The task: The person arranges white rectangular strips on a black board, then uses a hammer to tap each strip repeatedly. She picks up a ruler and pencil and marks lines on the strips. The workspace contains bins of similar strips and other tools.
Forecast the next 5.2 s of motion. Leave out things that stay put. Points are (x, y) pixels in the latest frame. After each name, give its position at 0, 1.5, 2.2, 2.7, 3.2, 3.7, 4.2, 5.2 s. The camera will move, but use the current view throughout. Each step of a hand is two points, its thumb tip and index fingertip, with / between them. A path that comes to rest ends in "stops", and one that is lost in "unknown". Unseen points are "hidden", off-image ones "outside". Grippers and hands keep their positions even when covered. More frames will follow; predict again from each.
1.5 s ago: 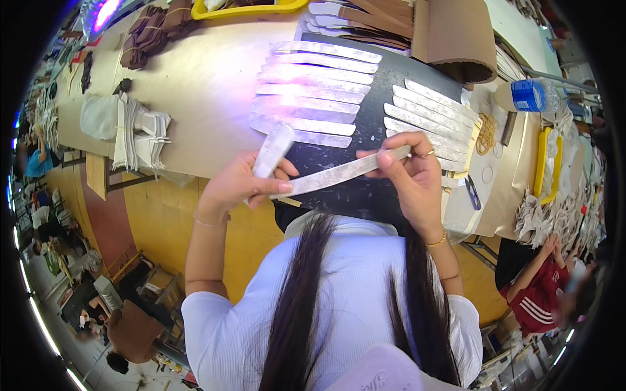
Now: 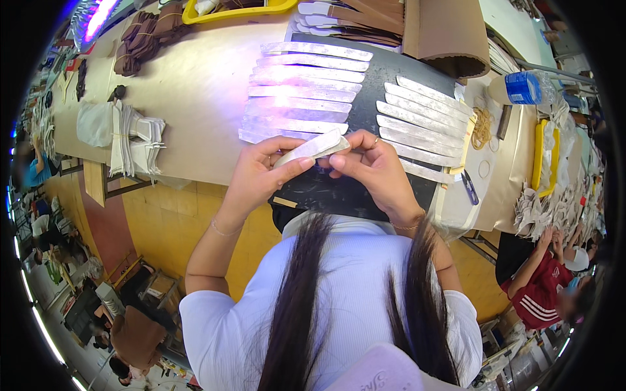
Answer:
white rectangular strip: (309, 148) (302, 165) (309, 162) (309, 162) (309, 162) (309, 162) hidden hidden
white rectangular strip: (331, 150) (401, 181) (416, 174) stops
left hand: (308, 164)/(308, 147) (324, 174)/(328, 141) (309, 164)/(317, 130) (390, 161)/(407, 123) (387, 145)/(392, 111) (377, 144)/(382, 111) (378, 145)/(382, 110) (373, 142)/(377, 108)
right hand: (333, 158)/(333, 147) (392, 190)/(408, 181) (439, 162)/(449, 159) (464, 157)/(467, 152) (530, 165)/(528, 163) (546, 172)/(547, 165) (534, 181)/(538, 166) (551, 151)/(552, 152)

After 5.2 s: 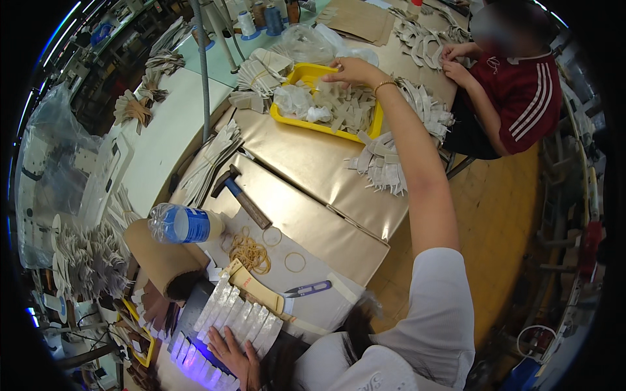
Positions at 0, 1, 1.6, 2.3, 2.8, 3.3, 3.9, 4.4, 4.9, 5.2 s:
yellow card template: (255, 287) (255, 287) (255, 287) (255, 287) (259, 258) stops
small crumpled plastic bag: (294, 100) (294, 100) (300, 83) hidden hidden hidden (290, 105) (303, 91) (302, 93) (298, 93)
right hand: (329, 79)/(336, 71) (336, 89)/(342, 80) (318, 79)/(323, 76) (293, 263)/(277, 257) (292, 291)/(276, 281) (304, 287)/(295, 280) (311, 258)/(296, 253) (310, 90)/(304, 77) (319, 97)/(318, 76) (337, 125)/(335, 114)

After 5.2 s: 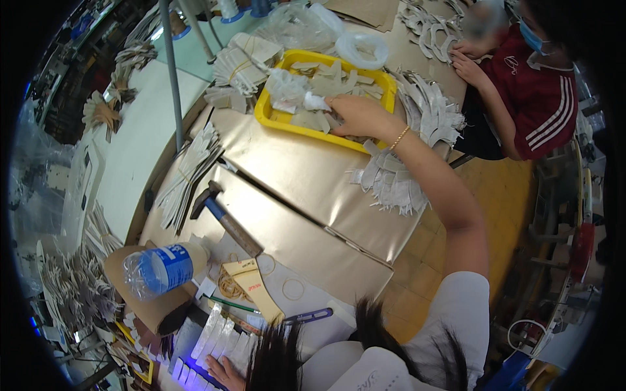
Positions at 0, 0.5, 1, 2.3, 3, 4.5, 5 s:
blue-handled hammer: (226, 219) (226, 219) (226, 219) (226, 219) (263, 161) (152, 376) (165, 380)
left hand: (232, 360)/(213, 354) (245, 371)/(218, 359) (246, 367)/(220, 356) outside/(225, 388) (176, 353)/(173, 349) (176, 351)/(173, 351) (167, 355)/(170, 353)
right hand: (334, 125)/(331, 112) (341, 96)/(340, 88) (340, 121)/(340, 114) (238, 387)/(223, 379) (242, 172)/(246, 151) (164, 390)/(148, 380) outside/(163, 383)

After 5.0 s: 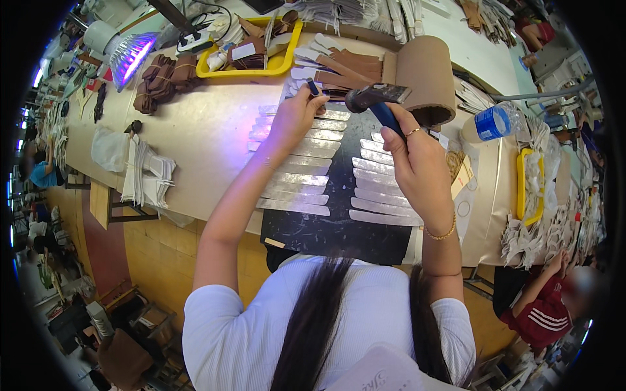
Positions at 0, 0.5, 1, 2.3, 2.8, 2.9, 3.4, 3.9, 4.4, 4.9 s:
blue-handled hammer: (382, 109) (381, 121) (391, 107) (370, 124) (349, 109) (335, 111) (333, 111) (335, 108) (361, 108) (359, 109)
small blue punch tool: (313, 88) (312, 107) (317, 112) (304, 111) (286, 111) (288, 116) (294, 123) (294, 121) (303, 120) (322, 124)
left hand: (325, 96)/(318, 99) (323, 116)/(316, 113) (326, 120)/(315, 116) (316, 115)/(312, 115) (301, 118)/(292, 119) (301, 122)/(292, 123) (302, 126)/(296, 125) (306, 127)/(296, 127) (315, 128)/(312, 126) (327, 132)/(318, 129)
right hand: (385, 131)/(385, 106) (385, 139)/(385, 117) (388, 128)/(391, 99) (375, 146)/(375, 118) (344, 130)/(357, 116) (335, 136)/(348, 119) (338, 133)/(344, 116) (344, 126)/(346, 112) (355, 124)/(367, 116) (355, 125)/(361, 109)

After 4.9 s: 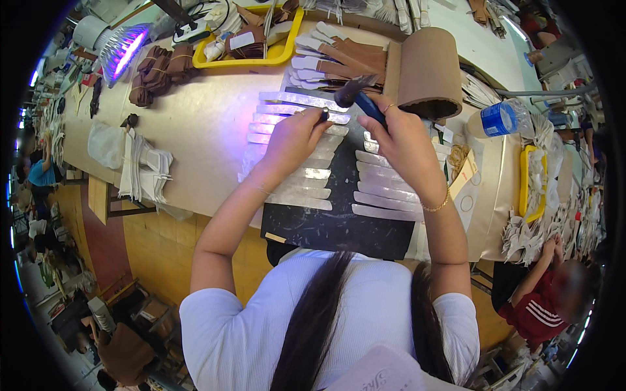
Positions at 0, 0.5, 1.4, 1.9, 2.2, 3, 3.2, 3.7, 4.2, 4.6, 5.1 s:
blue-handled hammer: (364, 101) (389, 100) (383, 118) (349, 121) (373, 114) (367, 123) (385, 142) (362, 132) (359, 136) (358, 139) (338, 146)
small blue punch tool: (324, 115) (314, 110) (306, 121) (316, 127) (301, 117) (305, 134) (310, 135) (297, 125) (296, 139) (297, 140) (304, 145)
left hand: (329, 124)/(320, 120) (323, 120)/(313, 117) (319, 129)/(310, 128) (323, 133)/(313, 130) (314, 126)/(307, 123) (317, 142)/(306, 139) (319, 144)/(308, 138) (314, 135)/(298, 135) (312, 147)/(300, 146) (311, 148)/(301, 147) (314, 152)/(303, 146)
right hand: (359, 118)/(366, 100) (381, 118)/(388, 99) (378, 137)/(383, 122) (353, 142)/(357, 120) (371, 135)/(374, 119) (364, 148)/(370, 129) (350, 166)/(350, 129) (360, 158)/(365, 140) (358, 160)/(363, 144) (358, 162)/(361, 142) (346, 169)/(344, 139)

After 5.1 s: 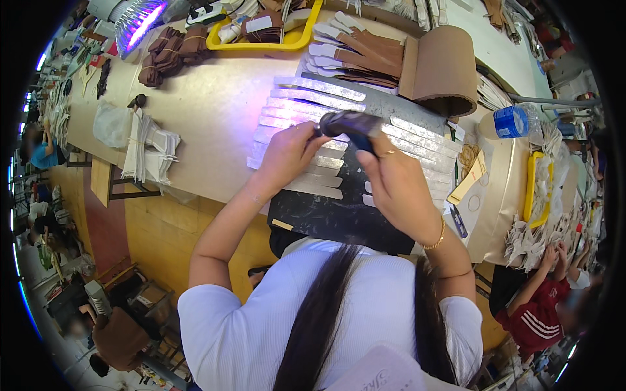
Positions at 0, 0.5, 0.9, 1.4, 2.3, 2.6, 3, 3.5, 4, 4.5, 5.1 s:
blue-handled hammer: (355, 131) (380, 132) (377, 133) (385, 144) (381, 156) (376, 157) (375, 156) (374, 167) (378, 171) (376, 171) (349, 179)
small blue punch tool: (318, 131) (298, 127) (304, 135) (314, 144) (296, 144) (299, 149) (304, 152) (305, 148) (295, 148) (300, 157) (310, 163)
left hand: (328, 139)/(316, 132) (317, 133)/(309, 129) (319, 143)/(310, 140) (322, 150)/(314, 143) (315, 151)/(307, 148) (316, 156)/(308, 152) (319, 158)/(312, 153) (320, 158)/(309, 152) (312, 154)/(304, 153) (315, 164)/(306, 160) (319, 169)/(312, 160)
right hand: (362, 155)/(361, 125) (374, 155)/(377, 131) (374, 156)/(377, 132) (367, 174)/(369, 136) (374, 177)/(374, 158) (370, 180)/(369, 157) (370, 180)/(368, 155) (361, 192)/(362, 165) (369, 192)/(370, 173) (367, 193)/(368, 176) (357, 200)/(348, 168)

